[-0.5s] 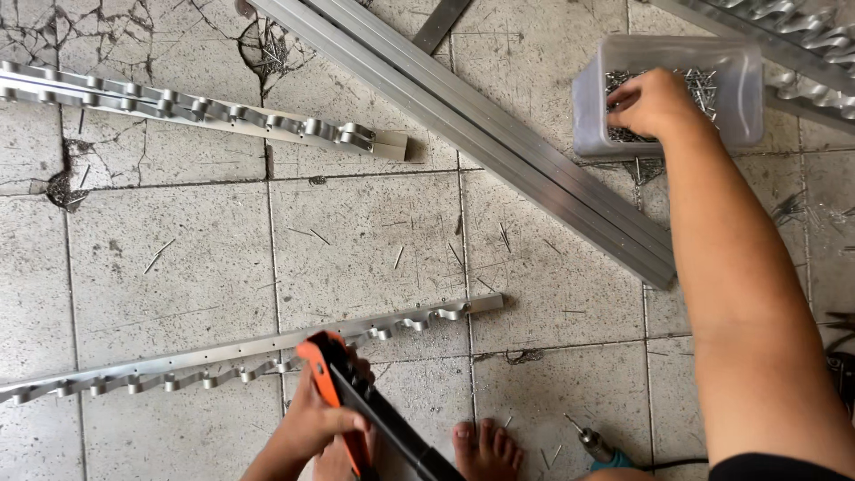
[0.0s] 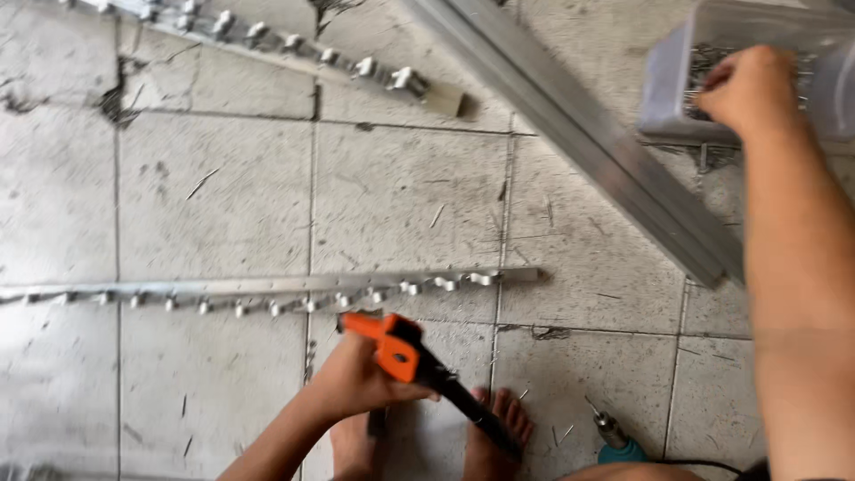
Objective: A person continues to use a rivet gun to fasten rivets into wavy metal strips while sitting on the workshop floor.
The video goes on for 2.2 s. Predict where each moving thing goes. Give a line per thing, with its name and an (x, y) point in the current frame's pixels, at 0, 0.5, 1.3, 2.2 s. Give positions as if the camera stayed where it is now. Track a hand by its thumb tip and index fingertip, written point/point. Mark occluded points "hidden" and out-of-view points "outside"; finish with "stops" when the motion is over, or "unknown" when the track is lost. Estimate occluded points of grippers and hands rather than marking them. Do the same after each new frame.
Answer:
orange and black rivet gun: (425, 370) (419, 418) (422, 417) (496, 333)
small silver rivet: hidden (649, 139) (456, 413) hidden
left hand: (433, 397)/(416, 342) (460, 406)/(447, 403) (439, 413)/(448, 409) (415, 322)/(415, 273)
right hand: (698, 99)/(705, 87) (678, 137)/(684, 127) (455, 395)/(447, 395) (515, 388)/(501, 370)

